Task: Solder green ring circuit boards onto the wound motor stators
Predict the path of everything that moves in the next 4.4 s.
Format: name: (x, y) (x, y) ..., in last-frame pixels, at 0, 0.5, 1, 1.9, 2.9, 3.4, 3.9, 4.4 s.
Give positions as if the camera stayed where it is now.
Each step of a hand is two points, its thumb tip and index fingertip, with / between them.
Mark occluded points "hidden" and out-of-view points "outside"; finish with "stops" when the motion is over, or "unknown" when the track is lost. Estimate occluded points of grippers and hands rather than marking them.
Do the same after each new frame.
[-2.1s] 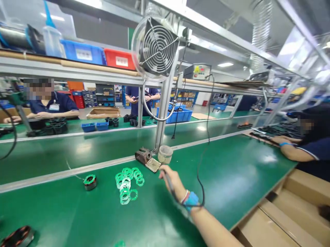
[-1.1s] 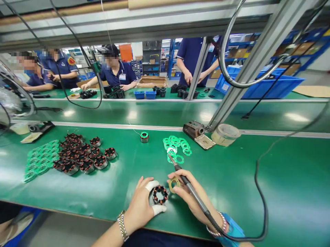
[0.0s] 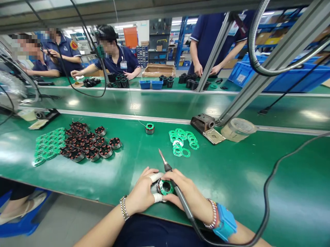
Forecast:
soldering iron: (176, 188) (177, 187) (174, 187) (182, 183) (205, 206) (211, 209) (202, 198) (183, 194)
left hand: (168, 197)/(168, 176) (165, 197)/(166, 173) (155, 183)/(155, 180) (168, 180)/(164, 184) (167, 183)/(160, 184) (166, 183)/(159, 184) (167, 183)/(159, 183) (163, 189)/(159, 189)
right hand: (163, 194)/(162, 180) (162, 195)/(164, 176) (164, 197)/(160, 173) (170, 179)/(166, 175) (187, 194)/(181, 188) (191, 197)/(182, 196) (184, 191)/(179, 185) (172, 193)/(170, 182)

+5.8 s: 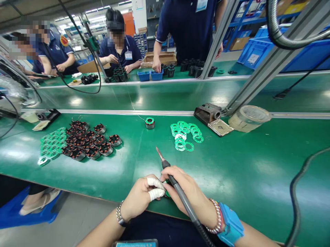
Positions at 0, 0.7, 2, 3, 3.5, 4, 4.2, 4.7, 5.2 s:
soldering iron: (177, 187) (172, 189) (210, 202) (181, 191) (178, 191) (178, 192) (175, 193) (175, 190) (202, 201)
green ring circuit board: (167, 190) (164, 189) (168, 187) (167, 186) (167, 183) (166, 187) (166, 189) (164, 185) (167, 184)
left hand: (167, 190)/(163, 193) (162, 182)/(160, 186) (162, 183)/(158, 184) (160, 184)/(160, 185) (154, 194)/(155, 183) (167, 185)/(161, 188) (166, 188)/(160, 187) (162, 182)/(160, 185) (163, 183)/(157, 182)
right hand: (167, 182)/(162, 180) (165, 182)/(158, 181) (191, 191)/(181, 193) (172, 190)/(163, 181) (170, 189)/(164, 181) (170, 186)/(162, 184) (168, 185)/(159, 184) (166, 182)/(160, 184) (187, 191)/(179, 187)

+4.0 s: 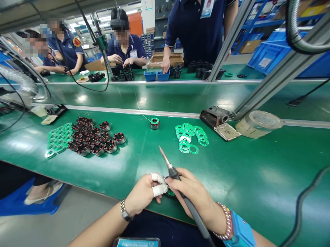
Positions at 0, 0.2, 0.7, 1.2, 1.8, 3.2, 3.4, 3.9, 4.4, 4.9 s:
soldering iron: (183, 194) (180, 195) (179, 192) (208, 205) (212, 220) (185, 194) (184, 194) (183, 195) (188, 192) (185, 193)
left hand: (171, 186)/(165, 189) (170, 189)/(164, 188) (166, 184)/(163, 186) (166, 184)/(161, 183) (165, 183)/(160, 184) (159, 188)/(164, 184) (157, 188)/(163, 185) (163, 195)/(166, 182) (161, 188)/(168, 183) (161, 191)/(168, 182)
right hand: (174, 188)/(166, 185) (173, 186)/(163, 185) (171, 184)/(164, 185) (192, 194)/(184, 189) (194, 204)/(181, 203) (173, 193)/(168, 182) (173, 193)/(169, 182) (173, 189)/(169, 181) (176, 192)/(172, 180) (172, 188)/(170, 176)

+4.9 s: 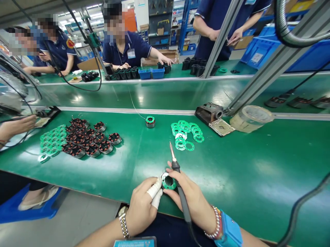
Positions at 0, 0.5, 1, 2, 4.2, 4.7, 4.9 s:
soldering iron: (181, 190) (185, 189) (186, 191) (186, 181) hidden hidden hidden
wound motor stator: (168, 183) (173, 186) (174, 185) (171, 164) (125, 104) stops
green ring circuit board: (169, 180) (173, 184) (174, 183) (171, 162) (125, 101) stops
wound motor stator: (115, 139) (115, 139) (115, 139) (115, 139) (115, 139) (116, 139) (137, 148)
left hand: (158, 189)/(164, 180) (159, 187)/(164, 179) (161, 181)/(165, 183) (163, 174)/(159, 160) (158, 120)/(159, 106) (117, 142)/(118, 139) (137, 155)/(136, 152)
right hand: (169, 186)/(166, 174) (173, 190)/(169, 177) (174, 191)/(169, 178) (179, 177)/(174, 169) unknown

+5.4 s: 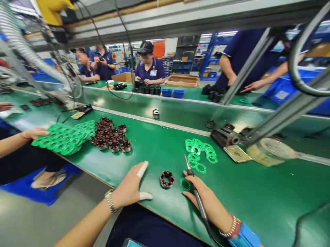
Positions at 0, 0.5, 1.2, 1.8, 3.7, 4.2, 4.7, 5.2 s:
soldering iron: (196, 194) (201, 202) (202, 207) (233, 218) hidden hidden (202, 179) (197, 191)
wound motor stator: (167, 180) (169, 186) (175, 198) (174, 185) (175, 185) (177, 188) (178, 190) (176, 191)
green ring circuit board: (186, 184) (186, 190) (183, 187) (187, 190) hidden hidden (187, 184) (183, 192)
left hand: (153, 197)/(151, 164) (173, 198)/(172, 178) (174, 208)/(181, 192) (170, 195)/(179, 180) (182, 206)/(181, 177) unknown
right hand: (186, 187)/(183, 178) (190, 194)/(186, 185) (190, 195)/(186, 191) (211, 200)/(204, 197) unknown

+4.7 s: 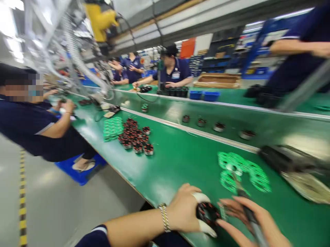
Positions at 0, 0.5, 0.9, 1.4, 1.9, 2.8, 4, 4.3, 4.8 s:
soldering iron: (249, 213) (240, 228) (235, 232) (232, 231) outside (236, 238) outside outside outside
wound motor stator: (207, 214) (204, 215) (206, 215) (209, 215) (212, 219) (214, 219) (213, 223) stops
green ring circuit board: (222, 211) (216, 220) (214, 218) (212, 214) (209, 216) (211, 216) (211, 221) stops
left hand: (217, 239)/(212, 208) (210, 233)/(213, 207) (210, 231)/(214, 206) (209, 227)/(215, 205) (210, 233)/(210, 202) (206, 203)/(201, 201) (211, 206)/(204, 207) stops
right hand: (220, 219)/(227, 199) (212, 225)/(218, 209) (212, 222)/(214, 207) (210, 217)/(213, 204) outside/(245, 242) (221, 231)/(220, 212) outside/(251, 245) outside/(243, 241) outside

